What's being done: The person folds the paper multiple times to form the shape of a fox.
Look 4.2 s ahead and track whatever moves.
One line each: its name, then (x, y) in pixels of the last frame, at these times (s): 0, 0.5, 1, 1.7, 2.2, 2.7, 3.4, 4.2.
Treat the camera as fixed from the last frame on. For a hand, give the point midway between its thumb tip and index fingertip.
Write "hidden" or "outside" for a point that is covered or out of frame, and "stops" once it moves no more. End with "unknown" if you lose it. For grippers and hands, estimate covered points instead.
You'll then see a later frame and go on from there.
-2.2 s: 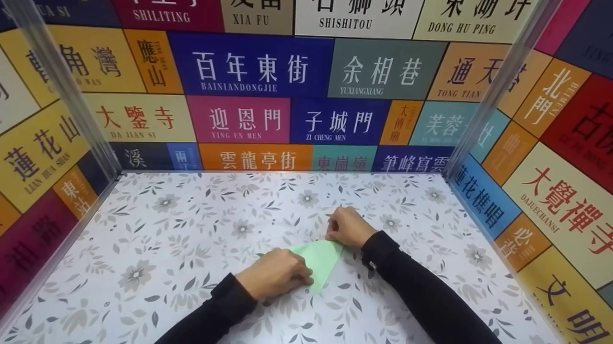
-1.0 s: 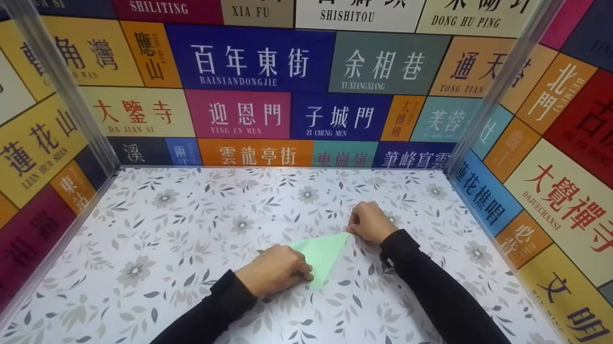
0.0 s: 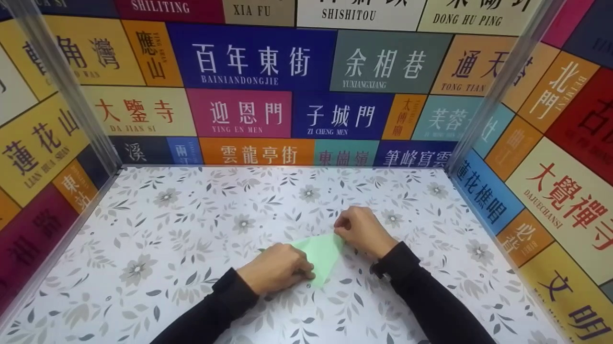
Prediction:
light green folded paper: (320, 255) (316, 256) (315, 255) (317, 255) (311, 257) stops
left hand: (318, 273) (318, 273) (317, 274) (317, 268) (307, 237) (311, 228) stops
right hand: (342, 224) (334, 242) (330, 250) stops

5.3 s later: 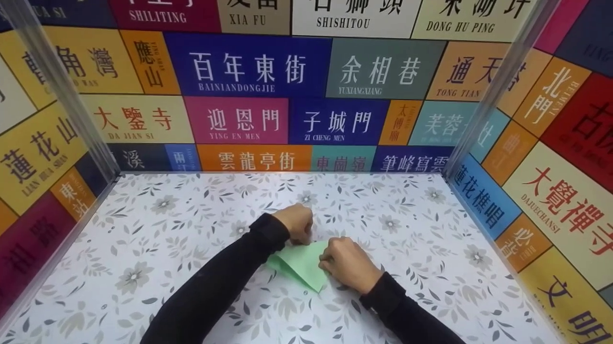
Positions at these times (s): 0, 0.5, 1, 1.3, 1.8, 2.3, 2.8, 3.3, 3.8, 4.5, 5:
left hand: (311, 235) (308, 236) (300, 238) (296, 240) (287, 241) (279, 242) (271, 244) (269, 245) (263, 246) (261, 247) (283, 246)

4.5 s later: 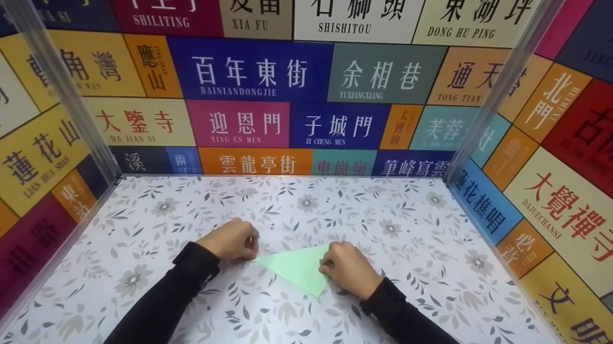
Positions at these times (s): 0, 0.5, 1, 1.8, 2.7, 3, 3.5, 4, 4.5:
left hand: (261, 250) (283, 249) (301, 259) (304, 267) (303, 266) (303, 265) (302, 263) (302, 262) (305, 249)
right hand: (326, 261) (327, 260) (327, 261) (327, 262) (332, 254) stops

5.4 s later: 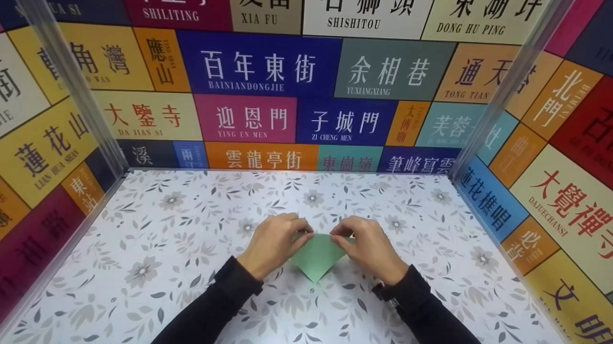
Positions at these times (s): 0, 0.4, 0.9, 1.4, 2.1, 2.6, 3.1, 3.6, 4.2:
light green folded paper: (317, 254) (318, 238) (317, 238) (317, 237) (318, 238) (315, 238) (312, 237) (305, 227) (307, 225)
left hand: (318, 230) (322, 219) (320, 217) (320, 218) (322, 220) (320, 220) (315, 218) (305, 211) (307, 209)
right hand: (338, 233) (336, 222) (329, 217) (328, 218) (329, 220) (328, 220) (330, 218) (344, 211) (346, 210)

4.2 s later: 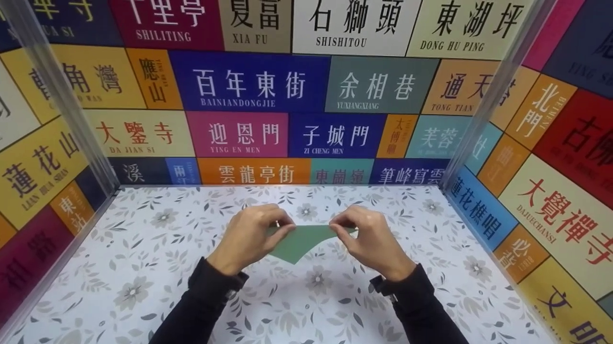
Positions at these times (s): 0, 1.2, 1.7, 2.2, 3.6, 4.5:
light green folded paper: (300, 240) (291, 233) (301, 242) (308, 249) (312, 251) (310, 253)
left hand: (299, 223) (289, 218) (301, 227) (309, 232) (316, 233) (319, 236)
right hand: (338, 223) (350, 211) (330, 222) (324, 230) (324, 233) (323, 236)

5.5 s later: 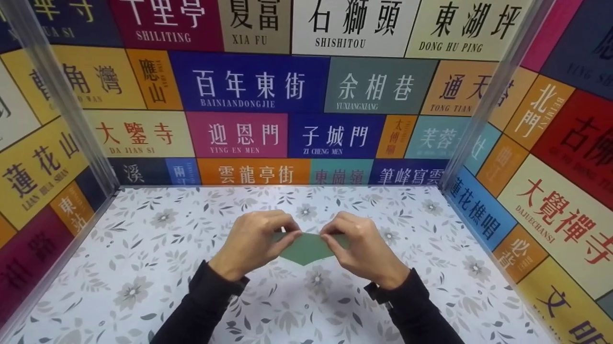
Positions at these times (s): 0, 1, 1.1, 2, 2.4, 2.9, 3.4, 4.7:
light green folded paper: (307, 247) (315, 237) (318, 236) (337, 223) (337, 224) (324, 238) (318, 253) (306, 278)
left hand: (306, 230) (285, 220) (281, 218) (261, 206) (265, 204) (283, 211) (295, 228) (291, 259)
right hand: (328, 232) (341, 225) (343, 223) (366, 212) (367, 212) (350, 224) (342, 232) (324, 252)

